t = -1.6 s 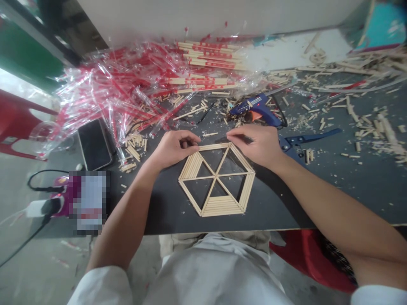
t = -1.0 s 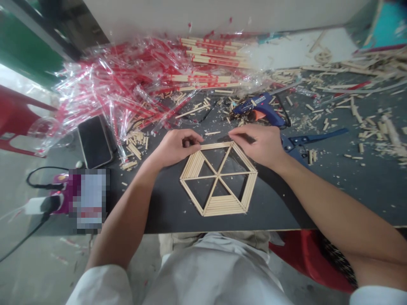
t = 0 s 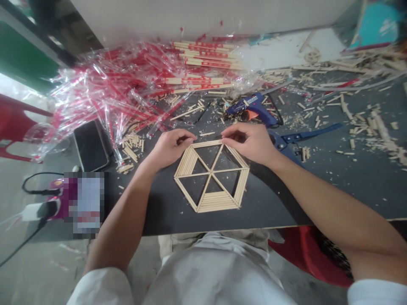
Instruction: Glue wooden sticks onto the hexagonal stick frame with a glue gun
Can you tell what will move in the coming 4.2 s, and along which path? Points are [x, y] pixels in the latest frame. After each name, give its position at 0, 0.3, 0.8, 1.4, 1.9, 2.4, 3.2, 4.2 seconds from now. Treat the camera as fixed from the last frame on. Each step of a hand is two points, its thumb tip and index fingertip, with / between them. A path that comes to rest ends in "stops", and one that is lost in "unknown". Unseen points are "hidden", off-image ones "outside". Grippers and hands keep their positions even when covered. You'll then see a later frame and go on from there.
left hand: [191, 140]/[195, 141] [191, 140]/[195, 141] [188, 138]/[192, 139] [169, 115]/[174, 124] [181, 129]/[184, 130] [180, 125]/[186, 126] stops
right hand: [221, 140]/[222, 139] [220, 141]/[222, 139] [227, 135]/[222, 136] [237, 130]/[228, 132] [233, 132]/[224, 138] [238, 132]/[227, 141] [240, 123]/[232, 127] [246, 130]/[242, 135]

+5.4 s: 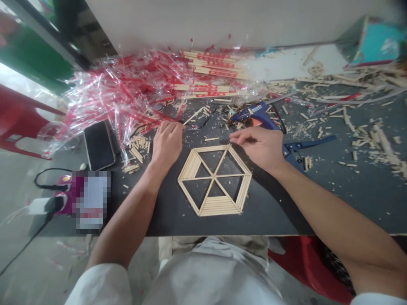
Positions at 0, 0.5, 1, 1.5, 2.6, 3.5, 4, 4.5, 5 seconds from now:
thin wooden stick: [193, 117] [200, 119] [213, 141] [210, 147] [210, 148] [215, 143] [215, 143] [214, 142] [211, 148]
left hand: [181, 131]/[186, 131] [177, 130]/[189, 130] [202, 144]/[210, 144] [196, 135]/[197, 138] [198, 140]/[201, 143] [204, 143]/[203, 144] [205, 143]/[203, 143] [199, 139]/[202, 140] [199, 139]/[200, 140]
right hand: [235, 138]/[238, 147] [236, 134]/[232, 137] [230, 141]/[226, 142] [226, 147]/[225, 150] [225, 151]/[223, 153] [232, 141]/[231, 145] [233, 140]/[230, 145] [233, 140]/[229, 145] [226, 151]/[225, 153]

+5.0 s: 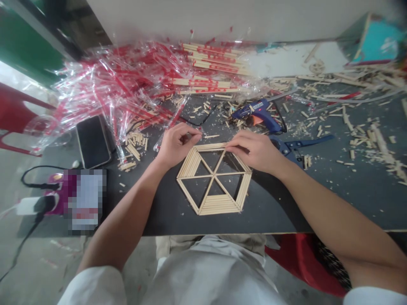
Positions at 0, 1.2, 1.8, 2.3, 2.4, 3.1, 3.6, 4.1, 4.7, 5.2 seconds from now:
thin wooden stick: [211, 146] [215, 148] [217, 147] [217, 148] [216, 148] [217, 147] [218, 147] [220, 147] stops
left hand: [199, 136]/[199, 138] [208, 149]/[207, 151] [207, 149]/[208, 152] [207, 149]/[208, 152] [207, 149]/[208, 152] [207, 150]/[206, 153] [205, 149]/[207, 151] [210, 147]/[209, 153] [214, 151]/[212, 153] [216, 152]/[216, 152]

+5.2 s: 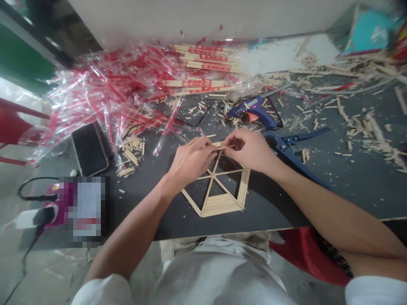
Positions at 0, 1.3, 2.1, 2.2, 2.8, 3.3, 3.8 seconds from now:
thin wooden stick: [219, 148] [223, 148] [227, 149] [226, 143] [211, 129] [208, 125] [204, 124]
blue cutting pliers: [285, 144] [285, 144] [285, 144] [285, 144] [285, 144] [292, 153] [247, 144]
left hand: [214, 152]/[214, 152] [215, 148]/[213, 152] [217, 150]/[215, 151] [214, 147]/[214, 149] [204, 138]/[204, 143] [202, 136]/[201, 140] [209, 132]/[208, 142]
right hand: [223, 150]/[225, 149] [225, 153]/[223, 149] [226, 152]/[229, 149] [237, 143]/[236, 140] [282, 166]/[288, 137] [301, 157]/[298, 136] [237, 149]/[236, 148]

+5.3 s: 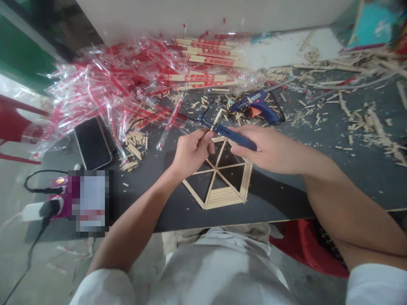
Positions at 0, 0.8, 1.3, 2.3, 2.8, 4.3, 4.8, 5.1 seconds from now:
thin wooden stick: [215, 123] [216, 124] [211, 129] [202, 125] [201, 127] [184, 129] [184, 128] [186, 122]
blue cutting pliers: [229, 135] [229, 135] [223, 125] [234, 124] [258, 132] hidden [293, 124] [293, 124]
blue hot glue gun: [255, 101] [255, 101] [255, 101] [255, 101] [255, 101] [251, 99] [289, 83] [268, 98]
left hand: [214, 130]/[212, 147] [211, 134]/[213, 145] [211, 132]/[214, 143] [198, 130]/[201, 132] [200, 128]/[202, 129] [191, 135]/[193, 137] [191, 131]/[190, 137] [188, 122]/[192, 133]
right hand: [227, 147]/[220, 131] [225, 146]/[237, 149] [230, 132]/[237, 141] [230, 134]/[246, 128] [254, 142]/[274, 135] [256, 110]/[262, 97] [269, 101]/[269, 83] unknown

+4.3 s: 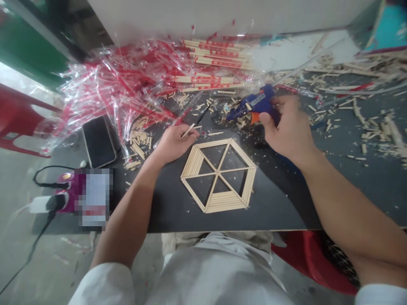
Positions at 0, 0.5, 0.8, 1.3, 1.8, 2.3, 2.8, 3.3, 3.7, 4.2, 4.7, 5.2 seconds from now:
thin wooden stick: [188, 130] [188, 130] [190, 124] [184, 116] [189, 126] [199, 128] [208, 132] [208, 131] [209, 131] [198, 126] [194, 124] [193, 119]
blue hot glue gun: [258, 103] [299, 87] [276, 102] [246, 122] [259, 110] [261, 109] [263, 107] [261, 107] [259, 108] [261, 106] [256, 105] [246, 107]
left hand: [195, 137]/[197, 139] [195, 133]/[194, 139] [192, 124]/[195, 135] [189, 120]/[195, 117] [201, 126]/[199, 125] [202, 127]/[202, 125] [209, 135]/[209, 135] [208, 136]/[210, 135] [208, 135]/[210, 136] [202, 127]/[200, 128] [201, 120]/[191, 122] [200, 116]/[192, 115]
right hand: [263, 114]/[270, 101] [277, 106]/[278, 87] unknown

